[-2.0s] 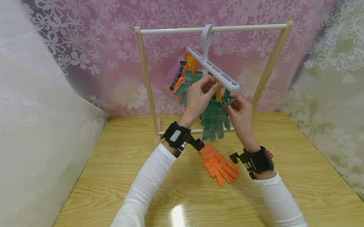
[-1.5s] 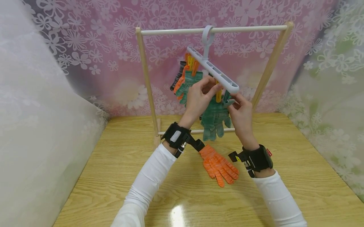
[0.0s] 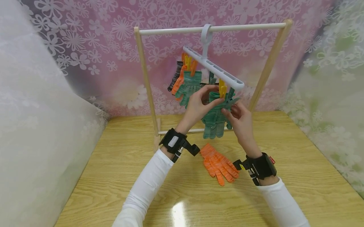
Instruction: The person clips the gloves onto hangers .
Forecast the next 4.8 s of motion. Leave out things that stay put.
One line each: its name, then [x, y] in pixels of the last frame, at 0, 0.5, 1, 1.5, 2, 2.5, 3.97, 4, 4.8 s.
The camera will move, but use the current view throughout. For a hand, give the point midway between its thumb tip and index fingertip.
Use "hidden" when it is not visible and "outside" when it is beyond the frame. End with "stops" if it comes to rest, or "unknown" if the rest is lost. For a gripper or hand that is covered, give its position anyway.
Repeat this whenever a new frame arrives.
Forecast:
orange knit glove: [219, 164] [219, 164] [219, 164] [219, 164] [219, 164] [220, 162] [229, 154] stops
green knit glove: [217, 116] [221, 114] [225, 118] stops
left hand: [223, 94] [216, 86] [237, 95] [239, 96] [236, 95] [235, 96] [234, 101] stops
right hand: [226, 105] [226, 112] [223, 120] [217, 132] [211, 144] [212, 152] [227, 139] [227, 139] [223, 139]

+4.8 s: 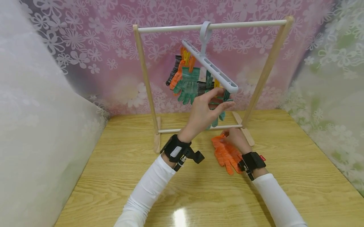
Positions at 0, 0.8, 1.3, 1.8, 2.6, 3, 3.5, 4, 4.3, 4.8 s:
orange knit glove: [226, 153] [225, 148] [224, 136] [223, 129] [224, 127] [228, 129] [225, 130] [227, 125] [230, 123] [234, 119]
left hand: [232, 100] [233, 98] [234, 98] [234, 98] [232, 96] [233, 96] [232, 95] [235, 97] [236, 98] [236, 106]
right hand: [223, 138] [224, 132] [229, 122] [231, 113] [234, 109] [235, 106] [234, 105] [237, 103] [241, 101] [245, 99]

